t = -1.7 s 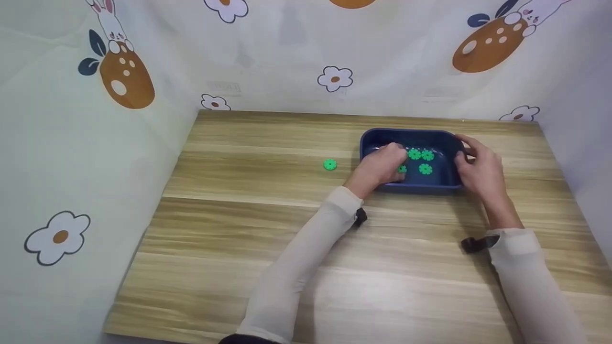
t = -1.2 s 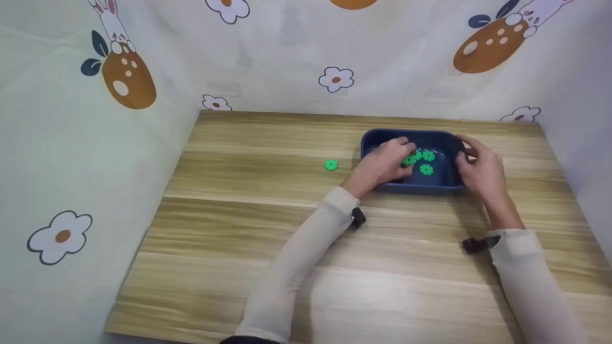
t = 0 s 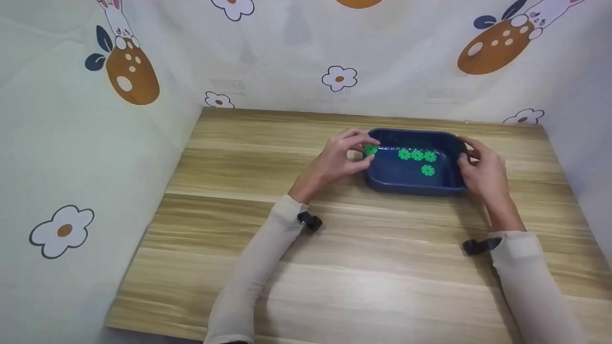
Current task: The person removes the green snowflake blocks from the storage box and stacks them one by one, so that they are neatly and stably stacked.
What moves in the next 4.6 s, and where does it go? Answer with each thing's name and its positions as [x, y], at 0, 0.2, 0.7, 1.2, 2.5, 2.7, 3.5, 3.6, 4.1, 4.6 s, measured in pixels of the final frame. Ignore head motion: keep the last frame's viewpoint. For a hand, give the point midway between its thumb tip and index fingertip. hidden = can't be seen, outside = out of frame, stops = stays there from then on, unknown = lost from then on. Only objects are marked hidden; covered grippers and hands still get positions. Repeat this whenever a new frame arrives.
green snowflake block: [370, 150] [357, 149] [340, 152] [333, 159] stops
left hand: [372, 154] [358, 153] [340, 157] [333, 164] [331, 169] [331, 169] [330, 168] [330, 168] [330, 169] [332, 161]

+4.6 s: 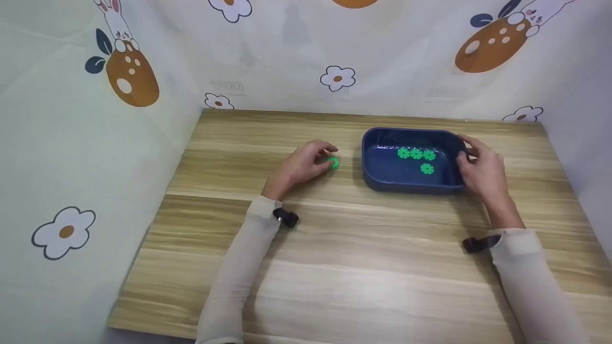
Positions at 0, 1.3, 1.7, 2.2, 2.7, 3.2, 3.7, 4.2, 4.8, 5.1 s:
left hand: [331, 160] [400, 158] [403, 158] [406, 161] [406, 162] [405, 164] [405, 164] [401, 160] stops

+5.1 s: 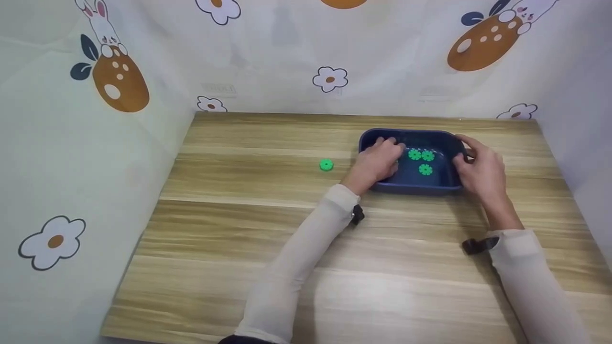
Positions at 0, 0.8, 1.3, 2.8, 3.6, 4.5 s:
green snowflake block: hidden [398, 132] [365, 138] [326, 160] stops
left hand: [395, 159] [398, 136] [365, 138] [327, 164] [327, 168] [326, 169]

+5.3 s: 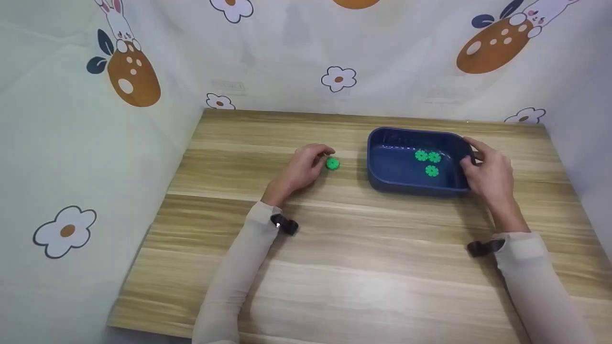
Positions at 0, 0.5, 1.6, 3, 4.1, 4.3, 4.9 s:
green snowflake block: [422, 155] [422, 155] [422, 155] [423, 157] [412, 165] [412, 163] [420, 154]
left hand: [327, 159] [327, 159] [391, 152] [419, 164] [413, 171] [414, 168] [424, 159]

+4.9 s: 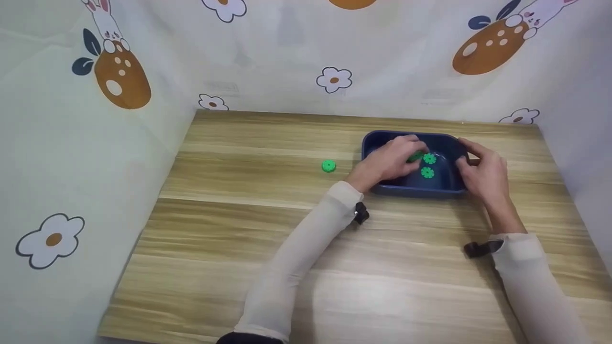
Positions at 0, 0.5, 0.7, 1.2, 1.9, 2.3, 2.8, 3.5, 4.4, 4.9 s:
green snowflake block: [416, 156] [406, 148] [395, 147] [382, 151] [357, 150] [338, 153] [329, 161] stops
left hand: [420, 161] [411, 152] [399, 152] [384, 155] [356, 153] [339, 157] [330, 166] stops

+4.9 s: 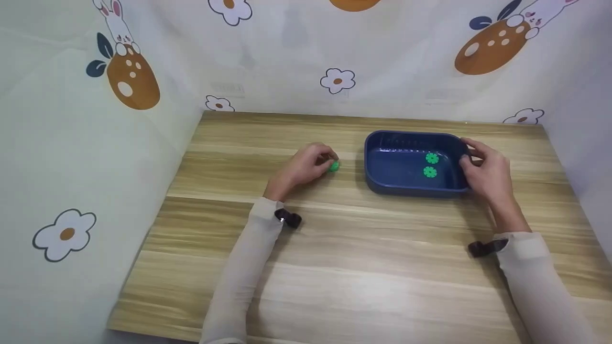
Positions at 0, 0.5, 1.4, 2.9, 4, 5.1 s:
green snowflake block: [430, 172] [430, 172] [430, 172] [430, 172] [429, 174] [429, 153]
left hand: [332, 165] [331, 160] [373, 166] [434, 183] [431, 177] [431, 157]

